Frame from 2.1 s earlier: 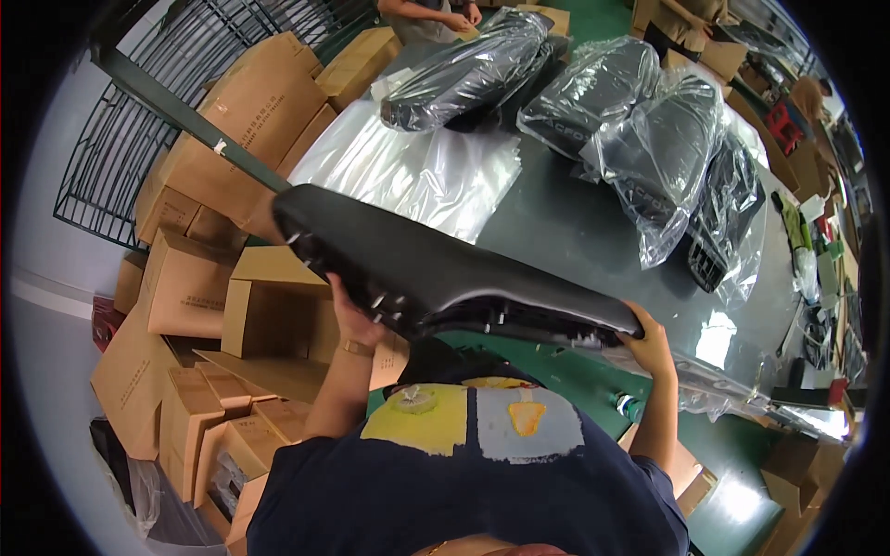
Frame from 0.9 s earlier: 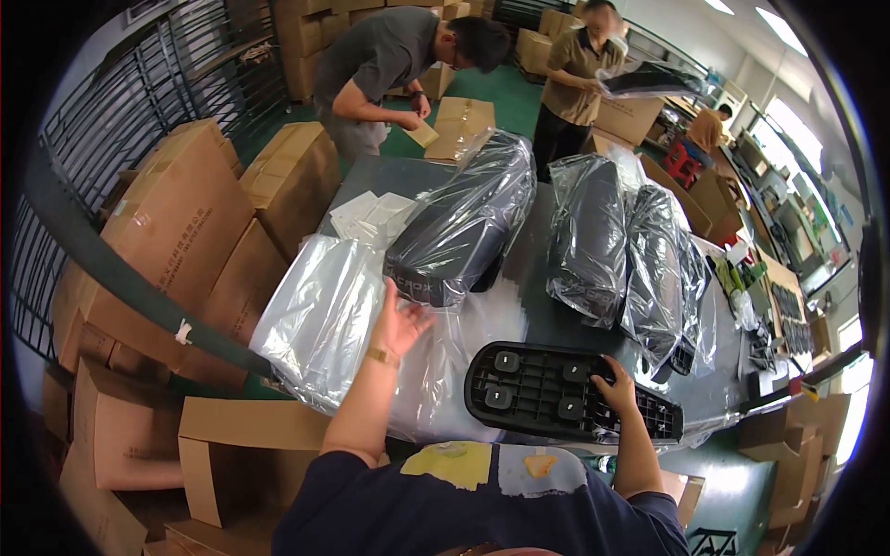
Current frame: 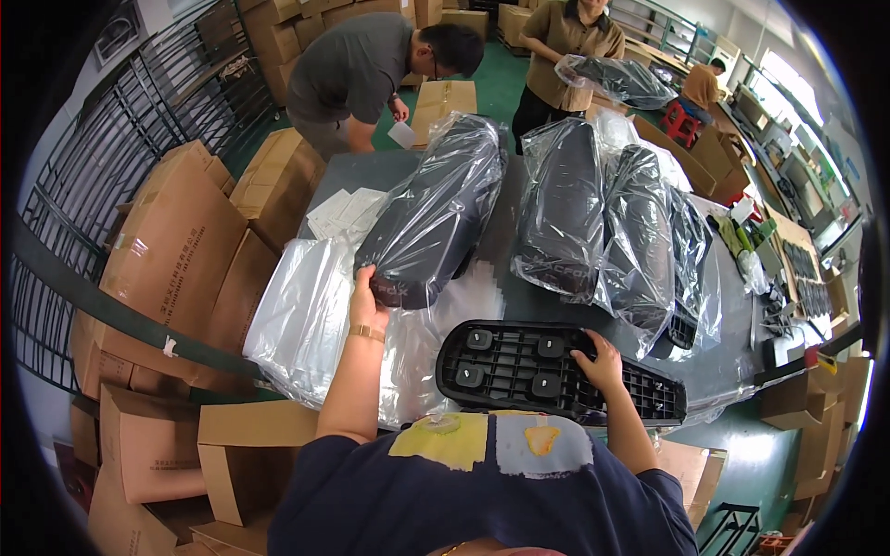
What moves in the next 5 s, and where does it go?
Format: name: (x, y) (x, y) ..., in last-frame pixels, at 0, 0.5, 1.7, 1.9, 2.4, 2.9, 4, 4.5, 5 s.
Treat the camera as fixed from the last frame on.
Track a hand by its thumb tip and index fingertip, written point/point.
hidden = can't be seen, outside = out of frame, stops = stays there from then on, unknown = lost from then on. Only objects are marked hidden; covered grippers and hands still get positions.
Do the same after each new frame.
long black padded seat: (556, 373) (560, 374) (559, 377) (562, 376) (561, 374) (560, 377) (577, 390) (566, 389) (575, 378)
black seat wrapped in plastic: (434, 211) (424, 235) (436, 227) (447, 237) (450, 236) (442, 236) (446, 237) (451, 220) (440, 225)
left hand: (369, 265)/(375, 263) (350, 307)/(359, 305) (362, 288)/(375, 287) (388, 301)/(398, 305) (404, 290)/(360, 272) (411, 366)/(408, 360) (382, 323)/(399, 311) (421, 275)/(422, 274) (453, 341)/(442, 343)
right hand: (574, 354)/(590, 331) (572, 355)/(588, 332) (572, 354)/(588, 332) (572, 354)/(588, 332) (574, 352)/(589, 329) (574, 344)/(584, 331) (611, 356)/(613, 352) (605, 358)/(614, 352) (618, 357)/(616, 358)

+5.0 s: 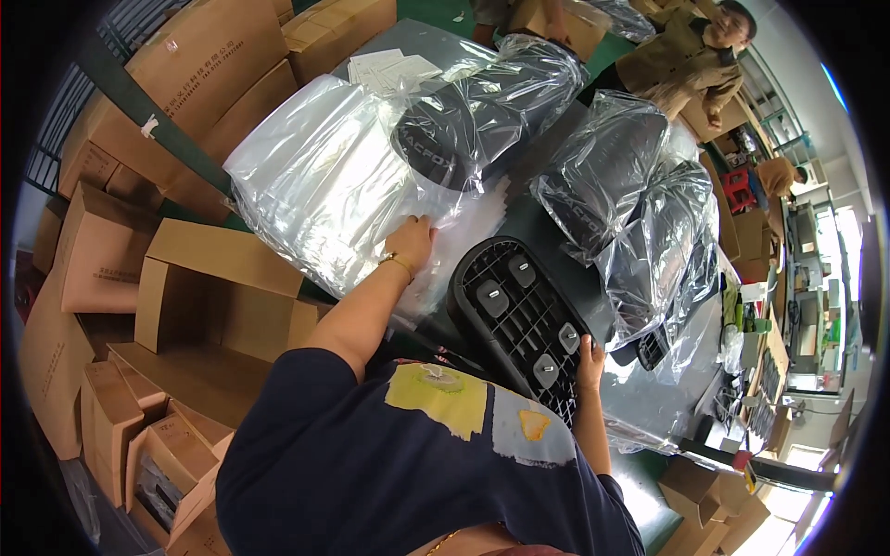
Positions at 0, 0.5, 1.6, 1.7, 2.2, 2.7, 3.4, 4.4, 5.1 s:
long black padded seat: (533, 334) (515, 324) (490, 302) (491, 295) (489, 295) (489, 295) (489, 295) (489, 295) (470, 298)
clear plastic bag: (362, 195) (357, 193) (339, 189) (333, 191) (335, 185) (320, 186) (334, 185) (362, 186) (366, 199)
left hand: (437, 234)/(425, 231) (418, 232)/(412, 232) (357, 212)/(359, 221) (322, 191)/(334, 194) (284, 196)/(305, 193) (287, 233)/(283, 230) (365, 268)/(366, 287) (400, 270)/(395, 245) (450, 233)/(452, 240)
right hand: (584, 336)/(581, 337) (570, 312)/(571, 315) (527, 267)/(538, 266) (527, 261)/(538, 257) (378, 209)/(383, 208) (396, 134)/(398, 133) (438, 210)/(450, 209) (559, 286)/(557, 282) (569, 405)/(558, 388)

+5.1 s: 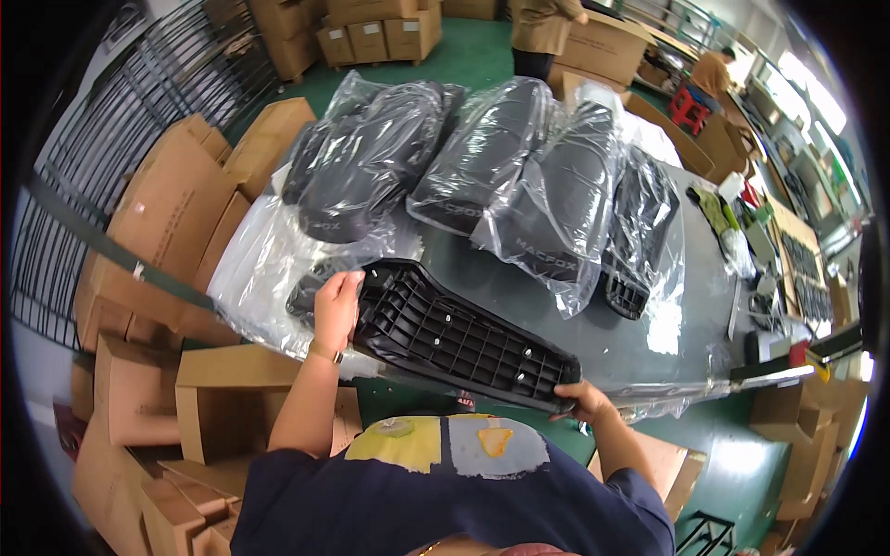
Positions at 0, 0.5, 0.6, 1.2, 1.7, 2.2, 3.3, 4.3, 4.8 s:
long black padded seat: (431, 331) (370, 333) (350, 344) (313, 309) (305, 226) (256, 233) (345, 131) (349, 117) (349, 117)
clear plastic bag: (292, 278) (283, 296) (268, 297) (296, 296) (312, 205) (247, 210) (355, 110) (351, 101) (351, 101)
open empty cardboard box: (243, 414) (243, 414) (243, 414) (243, 414) (243, 414) (243, 414) (243, 414) (254, 431) (262, 437)
left hand: (354, 278)/(363, 282) (352, 313)/(356, 305) (330, 331)/(334, 324) (389, 407)/(394, 389) (249, 314)/(256, 274) (244, 278)/(244, 244) (276, 172)/(291, 172) (333, 459)/(325, 454) (334, 472)/(339, 472)
right hand: (558, 392)/(546, 380) (503, 419)/(484, 400) (488, 426)/(467, 411) (409, 381)/(383, 374) (379, 352)/(376, 289) (322, 324)/(282, 286) (311, 189)/(291, 157) (381, 384)/(371, 378) (333, 410)/(345, 400)

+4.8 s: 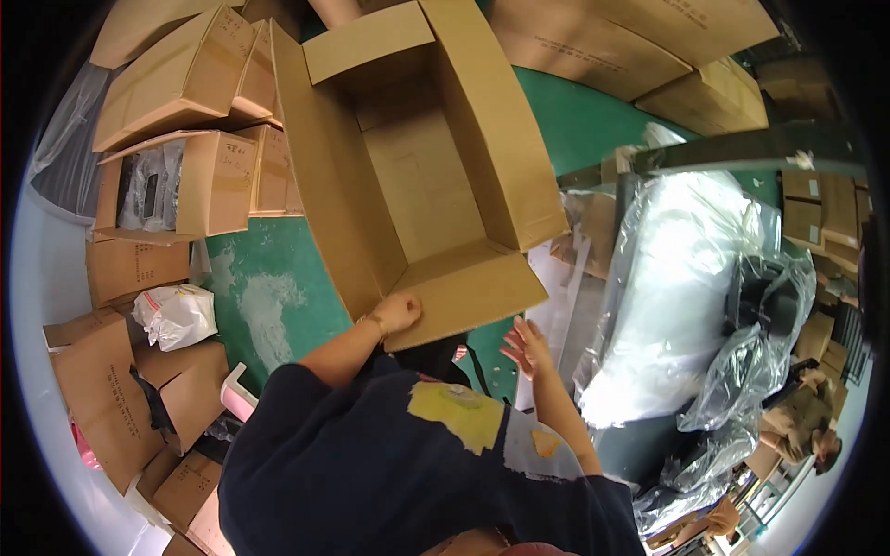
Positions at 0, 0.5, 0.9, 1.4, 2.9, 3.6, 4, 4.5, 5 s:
open empty cardboard box: (414, 174) (379, 115) (299, 96) hidden (788, 219) stops
large taped carton with a label: (681, 21) (681, 21) (681, 21) (681, 21) (681, 21) (681, 21) outside outside outside
left hand: (418, 312)/(417, 310) (328, 326)/(347, 331) (304, 307)/(354, 278) (165, 145)/(231, 84) unknown
right hand: (515, 322)/(520, 315) (422, 196)/(417, 176) (97, 505)/(69, 449) unknown

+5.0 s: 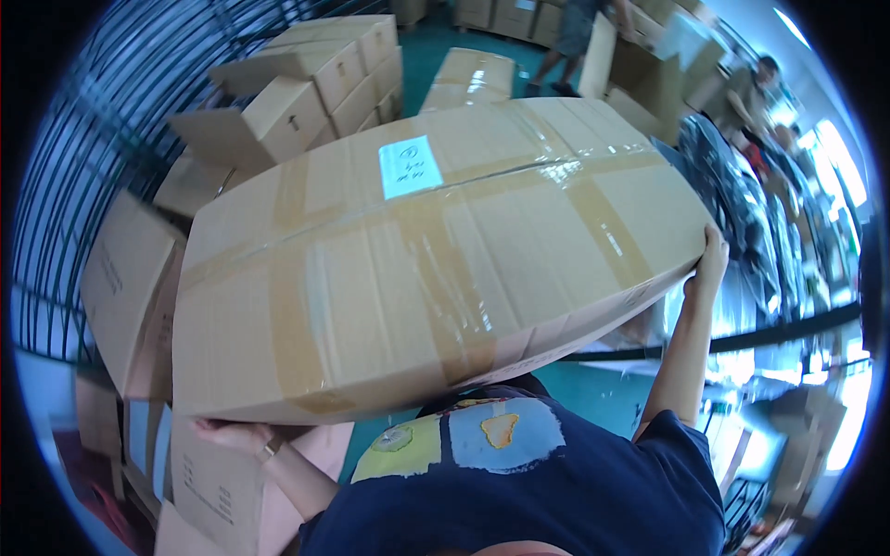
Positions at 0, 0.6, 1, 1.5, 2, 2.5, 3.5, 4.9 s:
large taped carton with a label: (438, 250) (477, 325) (471, 340) (472, 393) (534, 436) (615, 466) (596, 424) (596, 424)
left hand: (192, 424)/(193, 394) (200, 456)/(204, 425) (214, 467)/(218, 435) (190, 414)/(203, 390) (234, 473)/(241, 440) (437, 529)/(438, 509) (562, 448)/(558, 446) (712, 391)/(709, 395)
right hand: (708, 225)/(705, 228) (658, 244)/(661, 234) (650, 229)/(634, 236) (684, 350)/(672, 350) (681, 406)/(676, 402) (712, 420)/(708, 419) (634, 504)/(631, 500) (832, 373)/(830, 375)

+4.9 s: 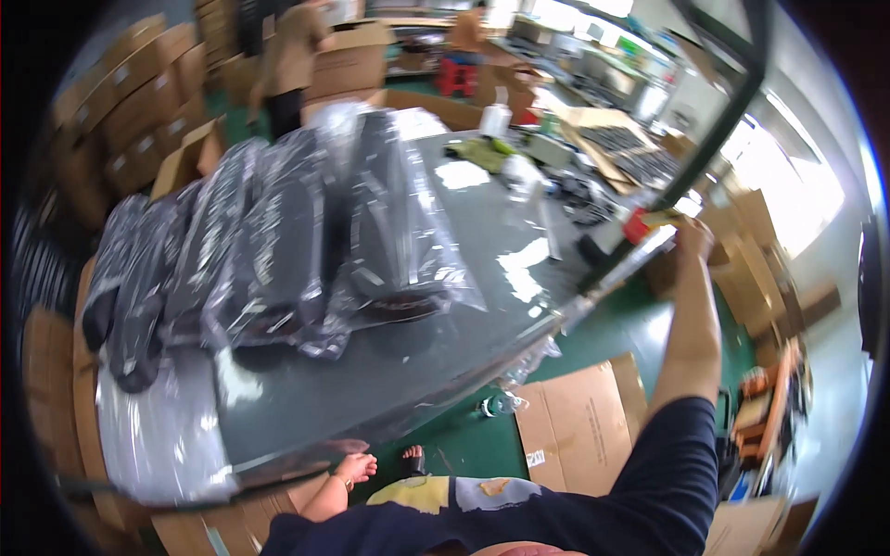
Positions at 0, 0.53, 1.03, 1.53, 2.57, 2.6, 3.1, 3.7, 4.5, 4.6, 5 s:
large taped carton with a label: (229, 528) (229, 528) (229, 528) (229, 528) (229, 528) (229, 528) (241, 539) stops
yellow utility knife: (665, 218) (671, 303) (448, 528) (345, 521) (313, 541) (301, 542) (184, 536) (168, 537) (168, 537) (173, 539) (202, 545)
left hand: (370, 455)/(374, 460) (383, 531)/(389, 536) outside outside outside outside outside outside outside stops
right hand: (690, 217)/(688, 223) (673, 322)/(667, 300) (467, 528)/(461, 530) (351, 526)/(358, 525) (323, 551)/(324, 542) (311, 553)/(312, 544) (185, 537)/(182, 531) (164, 534)/(164, 531) (169, 541)/(166, 531) (174, 544)/(174, 536) (203, 549)/(201, 540)

